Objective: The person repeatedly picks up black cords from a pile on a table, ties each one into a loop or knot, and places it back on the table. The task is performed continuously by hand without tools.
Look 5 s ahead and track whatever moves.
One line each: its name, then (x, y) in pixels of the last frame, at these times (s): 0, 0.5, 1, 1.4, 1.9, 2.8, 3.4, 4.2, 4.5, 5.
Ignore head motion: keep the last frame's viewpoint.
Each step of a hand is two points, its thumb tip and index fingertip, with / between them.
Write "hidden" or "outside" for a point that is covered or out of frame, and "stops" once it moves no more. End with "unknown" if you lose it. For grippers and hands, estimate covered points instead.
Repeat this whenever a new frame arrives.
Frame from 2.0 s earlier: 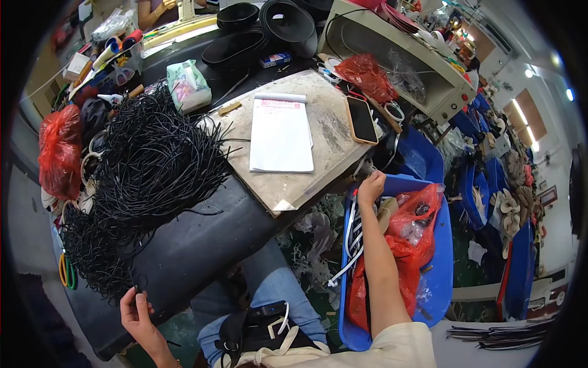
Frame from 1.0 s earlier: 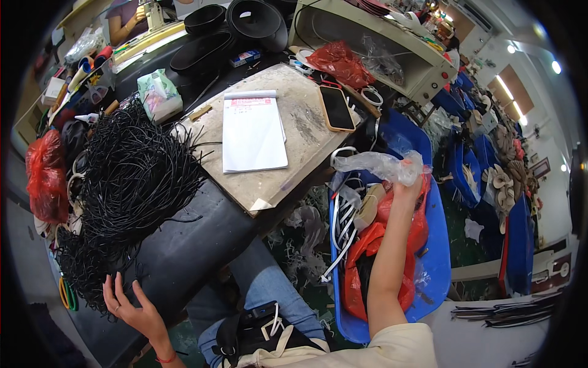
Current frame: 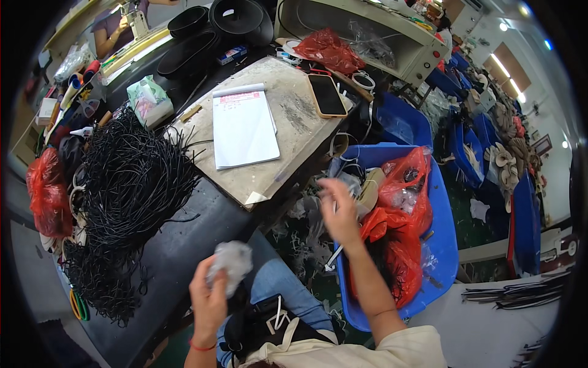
clear plastic bag: (231, 263) (127, 363) outside (148, 362) outside hidden hidden hidden hidden hidden
black cord: (145, 279) (145, 279) (145, 279) (145, 279) (145, 279) (173, 289) (197, 291) (212, 292) (198, 285) (193, 287)
left hand: (222, 269)/(223, 258) outside/(123, 366) outside (151, 364)/(146, 360) (149, 367)/outside (182, 314)/(159, 293) (191, 295)/(195, 294) (211, 305)/(213, 298) (194, 299)/(199, 290) (188, 293)/(198, 294)
right hand: (326, 196)/(322, 183) (361, 178)/(356, 170) (352, 130)/(353, 127) (349, 132)/(347, 130) (369, 131)/(372, 125) (163, 276)/(161, 268) (189, 276)/(199, 285) (194, 278)/(205, 285) (193, 273)/(195, 273) (198, 294)/(194, 290)

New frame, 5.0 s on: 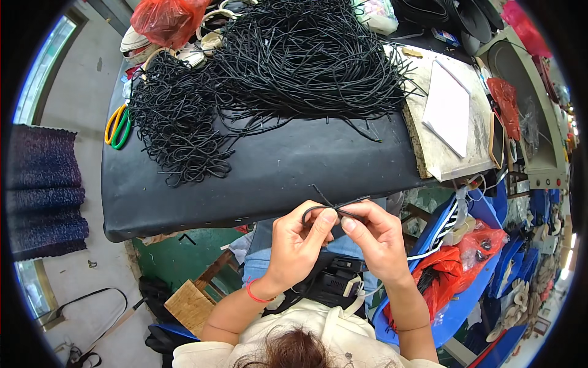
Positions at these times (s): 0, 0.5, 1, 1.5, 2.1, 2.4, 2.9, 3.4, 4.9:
black cord: (334, 208) (335, 216) (347, 229) (330, 196) (334, 205) (336, 206) (336, 202) (290, 208) hidden
left hand: (334, 214)/(334, 220) (332, 210)/(342, 205) (342, 232)/(348, 228) (322, 200)/(329, 198) (333, 213)/(334, 214) (335, 216)/(340, 206) (328, 212)/(334, 202) (295, 213)/(302, 215) (284, 171)/(300, 169)
right hand: (347, 223)/(341, 214) (373, 195)/(365, 184) (346, 192)/(336, 214) (351, 209)/(344, 198) (351, 215)/(340, 207) (344, 198)/(340, 201) (350, 181)/(345, 180) (303, 215)/(303, 210) (312, 166)/(312, 157)

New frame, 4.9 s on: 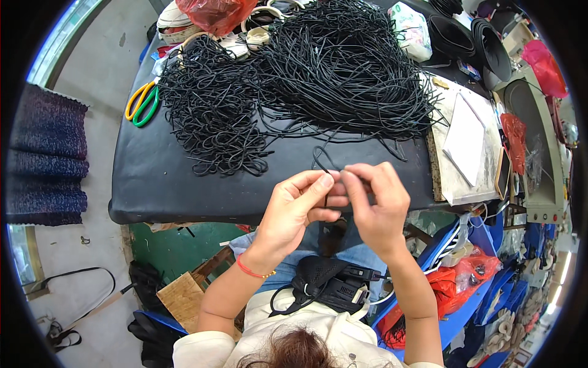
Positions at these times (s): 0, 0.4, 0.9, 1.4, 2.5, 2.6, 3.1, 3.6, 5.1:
black cord: (324, 167) (307, 171) (344, 187) (331, 175) (352, 195) (354, 195) (345, 200) (345, 214) (355, 218)
left hand: (325, 177)/(338, 178) (303, 169)/(314, 169) (338, 200)/(346, 197) (329, 189)/(331, 189) (335, 205)/(339, 194) (337, 205)/(339, 195) (336, 208)/(333, 195) (342, 227)/(338, 202) (351, 227)/(353, 219)
right hand: (350, 176)/(353, 168) (347, 197)/(345, 185) (355, 192)/(360, 185) (364, 206)/(364, 196) (347, 210)/(348, 209) (348, 208)/(352, 213) (346, 204)/(352, 206) (351, 202)/(346, 203) (359, 199)/(358, 202)

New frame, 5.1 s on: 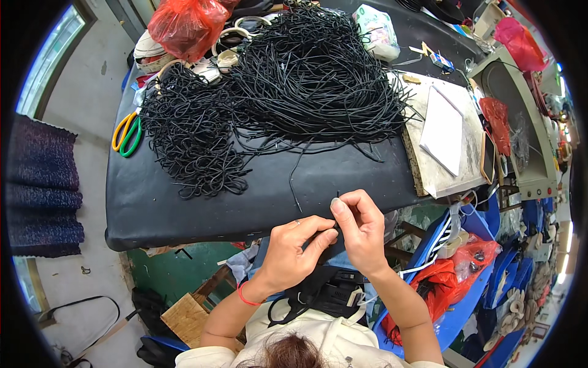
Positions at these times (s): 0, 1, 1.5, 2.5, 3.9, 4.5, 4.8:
black cord: (334, 224) (341, 209) (336, 227) (330, 219) (328, 208) (319, 201) (243, 178)
left hand: (331, 232)/(332, 225) (331, 241)/(328, 218) (336, 236)/(338, 233) (329, 219)/(334, 220) (315, 207)/(313, 205) (300, 198)/(310, 193) (234, 182)/(234, 176)
right hand: (335, 205)/(336, 208) (357, 193)/(357, 203) (348, 210)/(350, 220) (345, 197)/(334, 205) (326, 213)/(328, 206) (343, 188)/(324, 194) (324, 184)/(322, 176)

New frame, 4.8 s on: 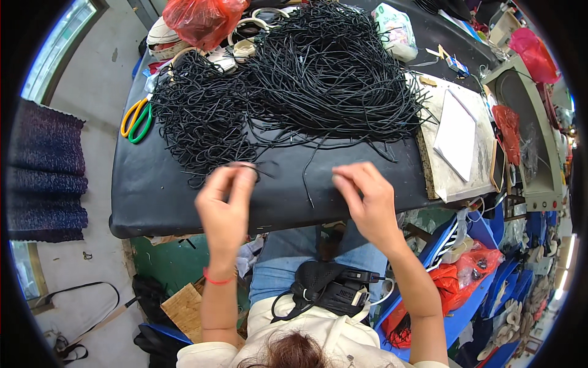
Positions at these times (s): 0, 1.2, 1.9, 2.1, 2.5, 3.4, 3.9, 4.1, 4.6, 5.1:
black cord: hidden (298, 177) (308, 182) (334, 213) (323, 192) (313, 198) (329, 216) (329, 217) (327, 203) (330, 203)
left hand: (249, 174)/(248, 167) (294, 184)/(304, 180) (307, 191)/(315, 196) (320, 213)/(328, 205) (310, 198)/(318, 185) (319, 218)/(308, 190) (330, 223)/(329, 211) (332, 229)/(332, 220) (326, 210)/(331, 207) (327, 206)/(329, 209)
right hand: (340, 182)/(339, 173) (316, 195)/(311, 182) (341, 202)/(336, 189) (343, 195)/(339, 187) (334, 211)/(326, 199) (326, 205)/(329, 191) (335, 192)/(334, 204) (331, 198)/(335, 212) (336, 191)/(335, 199) (337, 212)/(331, 205)

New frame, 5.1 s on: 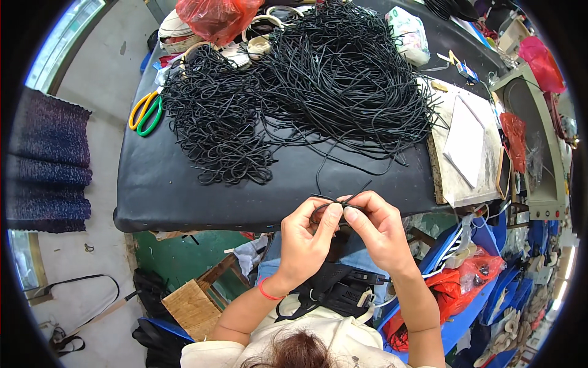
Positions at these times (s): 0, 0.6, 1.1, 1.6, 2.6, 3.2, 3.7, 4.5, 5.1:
black cord: (342, 203) (327, 185) (347, 213) (343, 194) hidden hidden hidden hidden hidden
black cord: (345, 164) (345, 164) (345, 164) (345, 164) (342, 161) (337, 192) (318, 177) (326, 191) (337, 197)
left hand: (339, 207)/(340, 209) (333, 192)/(343, 185) (344, 210)/(355, 214) (337, 198)/(343, 191) (266, 165)/(260, 160) (310, 208)/(312, 198) (317, 189)/(328, 180) (321, 202)/(325, 203) (324, 205)/(330, 194)
right hand: (348, 213)/(343, 206) (363, 209)/(362, 202) (361, 188)/(347, 200) (366, 193)/(358, 189) (358, 177)/(360, 166) (362, 185)/(366, 177) (338, 198)/(336, 185) (361, 213)/(356, 200) (341, 226)/(331, 214)

